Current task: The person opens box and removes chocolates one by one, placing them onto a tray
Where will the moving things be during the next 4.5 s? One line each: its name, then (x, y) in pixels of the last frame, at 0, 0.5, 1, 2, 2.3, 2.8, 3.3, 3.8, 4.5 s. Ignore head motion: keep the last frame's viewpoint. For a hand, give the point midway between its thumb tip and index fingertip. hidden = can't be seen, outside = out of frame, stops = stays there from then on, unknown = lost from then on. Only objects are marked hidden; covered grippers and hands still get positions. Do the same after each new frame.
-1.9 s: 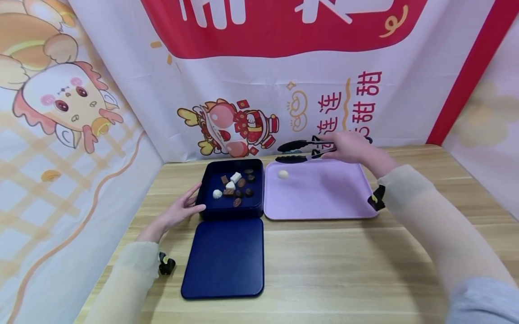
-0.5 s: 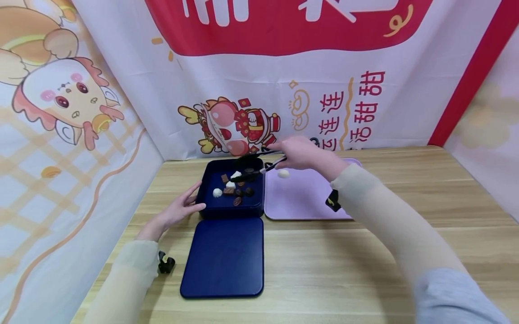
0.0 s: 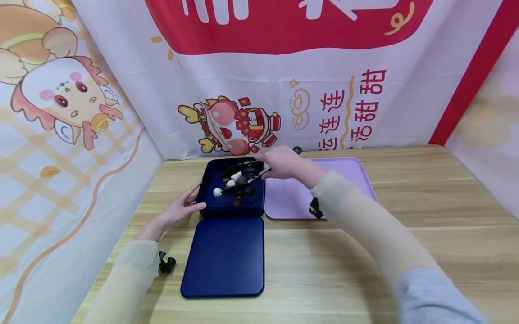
black and steel tongs: (252, 171) (245, 178) (242, 182) (240, 181) (247, 174) (260, 167) (283, 157) (311, 150) (338, 155)
round white chocolate: (217, 192) (217, 192) (217, 192) (215, 194) (220, 188) (232, 180) (249, 170) (274, 160) (302, 161)
right hand: (254, 169) (246, 176) (241, 179) (241, 178) (247, 173) (263, 165) (284, 156) (312, 150) (339, 156)

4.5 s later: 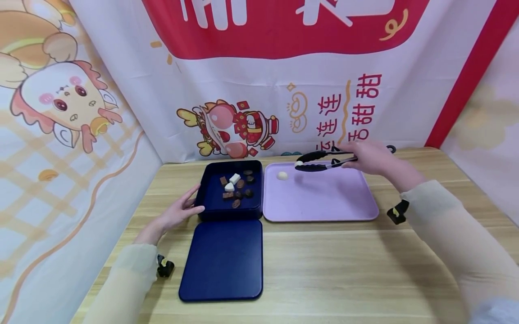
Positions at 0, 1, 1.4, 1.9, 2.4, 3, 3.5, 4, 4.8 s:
black and steel tongs: (335, 157) (334, 166) (334, 167) (334, 164) (327, 158) (313, 154) (292, 154) (269, 163) (257, 173)
right hand: (336, 158) (334, 165) (334, 166) (334, 165) (327, 158) (313, 155) (292, 155) (271, 163) (258, 170)

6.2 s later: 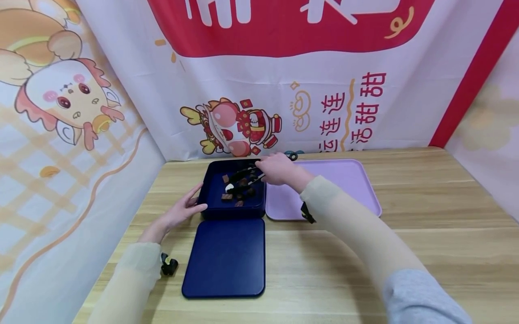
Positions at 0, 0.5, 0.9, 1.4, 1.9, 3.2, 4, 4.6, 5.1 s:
black and steel tongs: (254, 176) (254, 176) (256, 174) (265, 168) (294, 155) (344, 163) (358, 166) (360, 171) (360, 171)
heart-shaped white chocolate: (230, 187) (230, 187) (230, 183) (235, 178) (258, 162) (304, 162) (318, 164) (323, 170) (324, 170)
right hand: (256, 175) (256, 176) (257, 173) (266, 167) (295, 155) (345, 164) (360, 167) (362, 172) (361, 172)

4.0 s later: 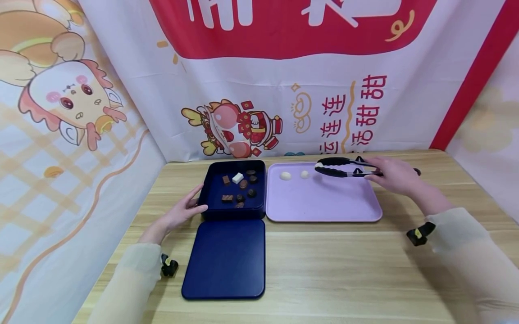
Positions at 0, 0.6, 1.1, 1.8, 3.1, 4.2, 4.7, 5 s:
black and steel tongs: (358, 167) (361, 173) (361, 173) (354, 167) (293, 155) (271, 163) (267, 164) (267, 164)
right hand: (360, 169) (362, 174) (362, 174) (355, 168) (295, 156) (272, 161) stops

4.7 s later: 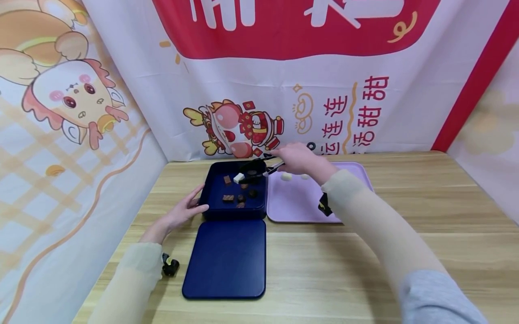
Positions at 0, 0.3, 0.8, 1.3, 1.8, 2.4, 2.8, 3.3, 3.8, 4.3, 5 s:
black and steel tongs: (268, 165) (268, 164) (266, 165) (263, 168) (257, 171) (258, 172) (257, 174) (260, 172) (274, 168) (306, 164) (356, 168)
rectangular white chocolate: (239, 178) (239, 178) (239, 178) (234, 181) (233, 185) (232, 185) (230, 189) (230, 185) (239, 180) (264, 170) (308, 166)
right hand: (269, 163) (269, 163) (267, 164) (265, 169) (258, 170) (260, 173) (258, 174) (261, 172) (277, 167) (308, 164) (358, 169)

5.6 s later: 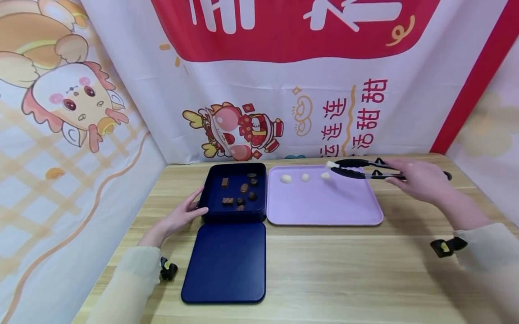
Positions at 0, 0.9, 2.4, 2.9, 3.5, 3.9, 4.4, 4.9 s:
black and steel tongs: (379, 169) (387, 177) (354, 161) (321, 164) (297, 168) (288, 171) (279, 173) (269, 181)
rectangular white chocolate: (332, 165) (345, 173) (346, 175) hidden hidden hidden hidden hidden
right hand: (380, 172) (388, 178) (356, 163) (323, 163) (299, 167) (288, 169) (280, 171) (269, 179)

